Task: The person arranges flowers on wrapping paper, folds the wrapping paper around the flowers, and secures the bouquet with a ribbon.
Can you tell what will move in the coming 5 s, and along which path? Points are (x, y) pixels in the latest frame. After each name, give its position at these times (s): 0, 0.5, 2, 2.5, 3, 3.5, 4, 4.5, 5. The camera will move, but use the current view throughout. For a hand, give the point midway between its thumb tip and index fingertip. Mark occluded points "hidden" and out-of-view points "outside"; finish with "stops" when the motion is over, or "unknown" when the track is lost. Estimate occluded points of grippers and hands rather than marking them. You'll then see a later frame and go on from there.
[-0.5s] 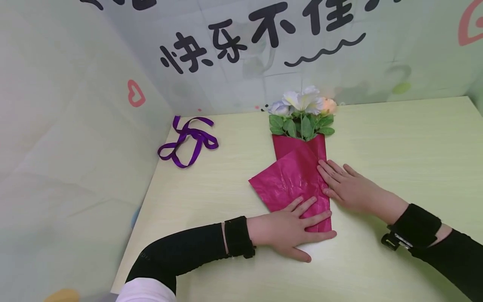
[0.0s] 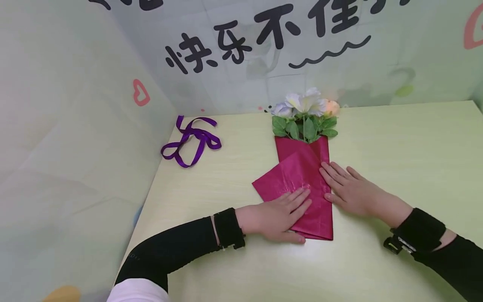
purple satin ribbon: (190, 141) (190, 141) (190, 141) (190, 141) (190, 141) (190, 141) (190, 140) (207, 150) (224, 155)
left hand: (302, 218) (290, 197) (287, 197) (283, 192) (275, 175) (233, 142) (215, 147) (275, 139) (307, 165)

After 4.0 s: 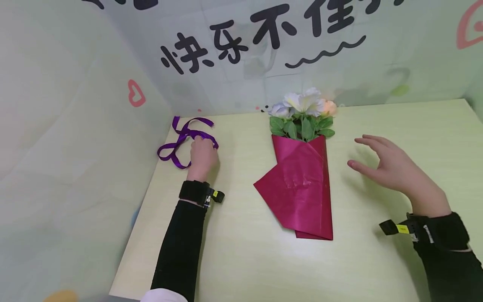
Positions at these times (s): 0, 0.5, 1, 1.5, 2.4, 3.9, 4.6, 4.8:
purple satin ribbon: (186, 141) (204, 151) (222, 156) (310, 162) (300, 154) (316, 164) (315, 208) (314, 207)
left hand: (213, 148) (272, 139) (305, 165) (298, 167) (268, 152) (260, 177) (247, 207) (251, 210)
right hand: (345, 154) (318, 150) (306, 170) (334, 163) unknown

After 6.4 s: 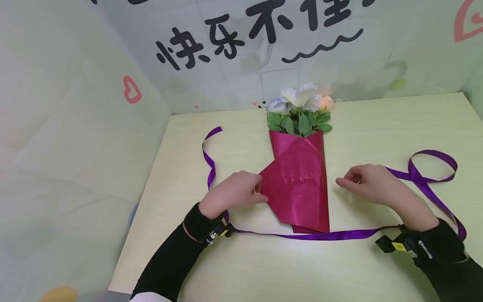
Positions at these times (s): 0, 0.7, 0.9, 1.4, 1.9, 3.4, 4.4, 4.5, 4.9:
left hand: (259, 197) (275, 196) (275, 197) (277, 193) (277, 191) (281, 174) (290, 167) stops
right hand: (334, 187) (316, 184) (314, 184) (309, 180) (303, 179) (294, 175) (292, 182) (292, 184) (297, 188)

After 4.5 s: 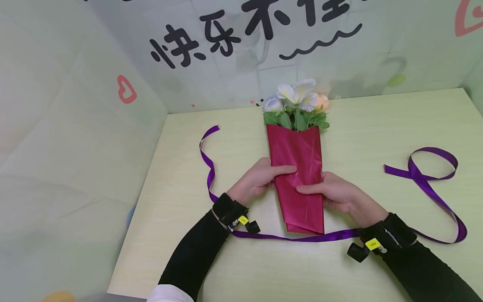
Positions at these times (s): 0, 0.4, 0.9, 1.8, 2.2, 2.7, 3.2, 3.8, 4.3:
purple satin ribbon: (313, 238) (313, 238) (314, 240) (328, 174) stops
left hand: (289, 167) (289, 167) (289, 165) (291, 175) (272, 186) (249, 187) (233, 178) (242, 154) (239, 141)
right hand: (290, 183) (296, 188) (327, 222) (324, 169) (338, 176) (348, 178) (360, 171) (364, 149) (359, 147)

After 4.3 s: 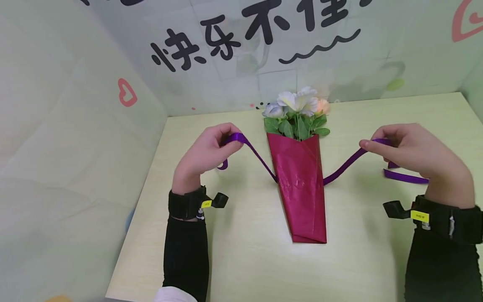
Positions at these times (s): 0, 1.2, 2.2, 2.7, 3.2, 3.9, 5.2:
purple satin ribbon: (328, 180) (327, 182) (327, 182) (328, 182) (327, 183) (328, 180) (314, 165)
left hand: (239, 144) (249, 123) (281, 153) (289, 148) (262, 145) (259, 134) (305, 166)
right hand: (358, 150) (355, 150) (352, 151) (351, 151) (351, 151) (371, 153) (318, 142)

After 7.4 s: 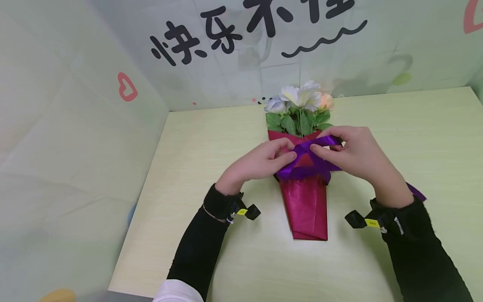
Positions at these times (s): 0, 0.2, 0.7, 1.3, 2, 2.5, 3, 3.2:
purple satin ribbon: (304, 151) (303, 151) (302, 151) (303, 149) (299, 159) (300, 178) stops
left hand: (290, 159) (289, 165) (287, 162) (265, 152) (228, 161) (218, 181) (269, 185) (273, 190)
right hand: (309, 148) (308, 148) (307, 150) (309, 149) (377, 149) (399, 177) (320, 182) (315, 187)

